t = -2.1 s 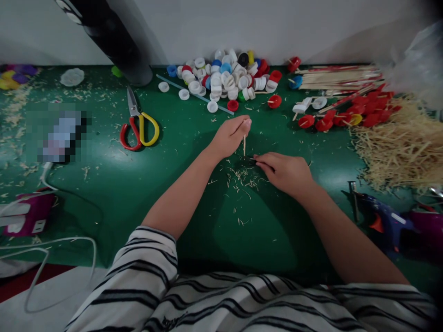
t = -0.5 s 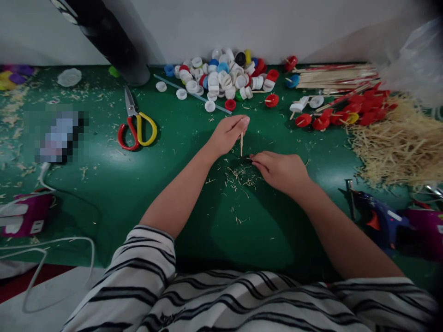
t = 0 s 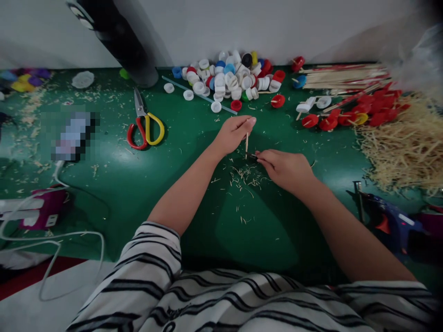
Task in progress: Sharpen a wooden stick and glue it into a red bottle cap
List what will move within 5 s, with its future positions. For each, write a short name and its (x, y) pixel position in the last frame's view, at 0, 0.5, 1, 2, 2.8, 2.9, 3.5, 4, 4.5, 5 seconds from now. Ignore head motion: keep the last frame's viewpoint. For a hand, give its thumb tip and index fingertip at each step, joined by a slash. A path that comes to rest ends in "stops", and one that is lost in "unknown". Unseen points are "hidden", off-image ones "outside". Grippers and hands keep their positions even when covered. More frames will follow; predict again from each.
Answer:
left hand: (258, 116)/(245, 135) (258, 115)/(245, 136) (260, 115)/(242, 135) (260, 117)/(239, 135) (261, 118)/(238, 134) (261, 118)/(237, 134) (262, 119)/(237, 134) (264, 119)/(236, 134) stops

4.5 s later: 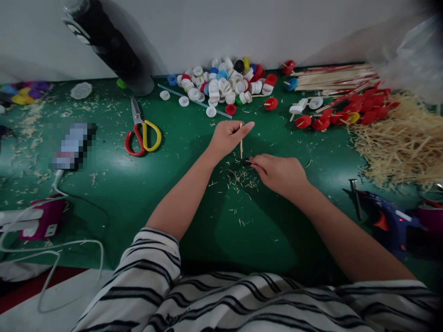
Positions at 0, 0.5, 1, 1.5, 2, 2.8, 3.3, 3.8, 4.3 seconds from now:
left hand: (258, 124)/(229, 137) (258, 124)/(229, 137) (258, 124)/(229, 136) (257, 123)/(230, 136) (255, 120)/(234, 136) (255, 123)/(239, 139) (267, 136)/(250, 148) (256, 124)/(243, 141) (256, 123)/(242, 141)
right hand: (255, 164)/(252, 165) (255, 165)/(252, 166) (256, 164)/(252, 165) (256, 163)/(251, 162) (257, 161)/(252, 157) (258, 164)/(255, 163) (265, 171)/(260, 170) (259, 161)/(252, 156) (257, 157)/(254, 160)

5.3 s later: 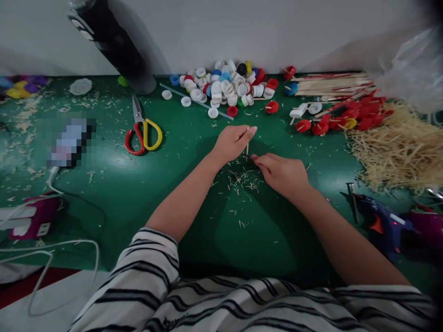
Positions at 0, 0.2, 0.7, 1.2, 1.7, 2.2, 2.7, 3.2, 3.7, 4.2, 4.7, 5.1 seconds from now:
thin wooden stick: (248, 145) (247, 145) (247, 145) (247, 145) (248, 144) (245, 141) (244, 140) (238, 135) stops
small black craft knife: (254, 160) (254, 160) (253, 153) (253, 163) (257, 169) (257, 163) (260, 158) stops
left hand: (260, 126)/(239, 142) (260, 127)/(238, 141) (261, 126)/(238, 142) (262, 127)/(237, 141) (253, 122)/(240, 139) (251, 120)/(240, 138) (249, 117)/(239, 137) (238, 114)/(234, 132) (241, 115)/(235, 133) (239, 113)/(235, 132) (245, 114)/(237, 134) (240, 111)/(237, 132)

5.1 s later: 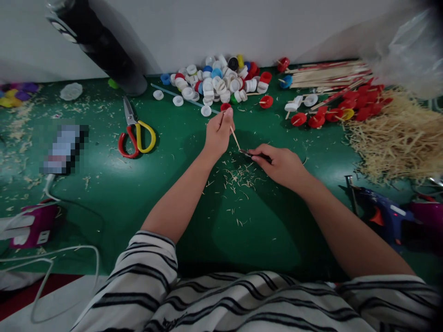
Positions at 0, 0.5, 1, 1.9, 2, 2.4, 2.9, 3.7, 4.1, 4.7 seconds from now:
thin wooden stick: (233, 132) (237, 138) (232, 132) (234, 138) (236, 139) (234, 131) (238, 128) (241, 126) (239, 127) (228, 124)
small black craft knife: (255, 155) (255, 155) (254, 155) (254, 155) (255, 155) (256, 155) (259, 150) (262, 145) stops
left hand: (231, 108)/(230, 129) (242, 113)/(234, 136) (232, 108)/(229, 131) (241, 112)/(233, 135) (242, 114)/(232, 136) (233, 107)/(231, 130) (240, 108)/(241, 127) (238, 104)/(239, 125) (237, 102)/(236, 126) (218, 95)/(227, 120)
right hand: (254, 157)/(249, 156) (254, 157)/(250, 156) (254, 157)/(249, 155) (254, 157)/(250, 155) (254, 157)/(250, 155) (254, 157)/(250, 155) (255, 151)/(253, 150) (258, 146)/(262, 147) (258, 145)/(261, 146) (259, 149)/(262, 149)

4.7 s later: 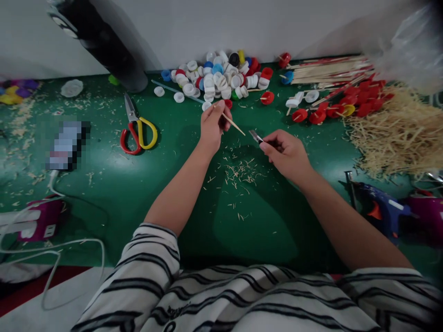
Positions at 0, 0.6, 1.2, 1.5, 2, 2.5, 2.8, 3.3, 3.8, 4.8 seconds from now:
thin wooden stick: (230, 121) (158, 128) (132, 166) (143, 168) (146, 169) (144, 169) (139, 166) (132, 170) (156, 175) (159, 173)
small black craft knife: (260, 140) (220, 243) (173, 219) (226, 166) (257, 250) (232, 172) (194, 174) (205, 141) (226, 90) (230, 167)
small pile of wood shavings: (239, 172) (239, 172) (239, 172) (229, 162) (243, 170) (231, 161) (243, 169) (243, 169) (243, 169) (235, 175)
left hand: (220, 91)/(229, 116) (119, 82)/(154, 124) (110, 152)/(124, 165) (128, 153)/(136, 166) (132, 156)/(141, 168) (128, 155)/(139, 168) (114, 156)/(126, 166) (108, 157)/(124, 170) (141, 160)/(155, 174) (142, 156)/(157, 171)
right hand: (260, 145)/(263, 146) (225, 248)/(227, 248) (185, 227)/(179, 223) (228, 171)/(228, 172) (264, 249)/(260, 249) (235, 173)/(235, 176) (193, 176)/(197, 175) (208, 146)/(208, 147) (228, 103)/(227, 101) (232, 167)/(231, 168)

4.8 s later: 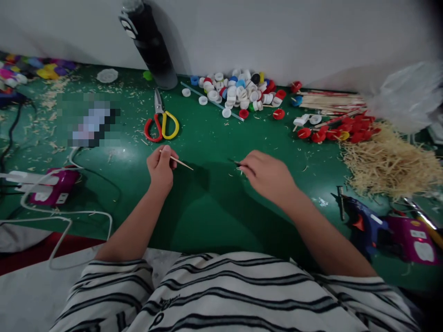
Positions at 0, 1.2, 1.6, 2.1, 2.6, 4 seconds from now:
thin wooden stick: (177, 160) (189, 167) (193, 171) (194, 172) (190, 171) (243, 151)
small black craft knife: (240, 165) (280, 163) (281, 165) (289, 191) (288, 167) (269, 155)
small pile of wood shavings: (244, 172) hidden (281, 157) (288, 167) (287, 159) (302, 164)
left hand: (168, 142)/(176, 158) (186, 154)/(192, 167) (192, 161)/(196, 172) (193, 162)/(196, 172) (189, 161)/(194, 173) (243, 147)/(242, 150)
right hand: (243, 165)/(241, 167) (278, 165)/(282, 166) (284, 169)/(281, 164) (298, 192)/(289, 189) (297, 171)/(289, 170) (274, 163)/(271, 159)

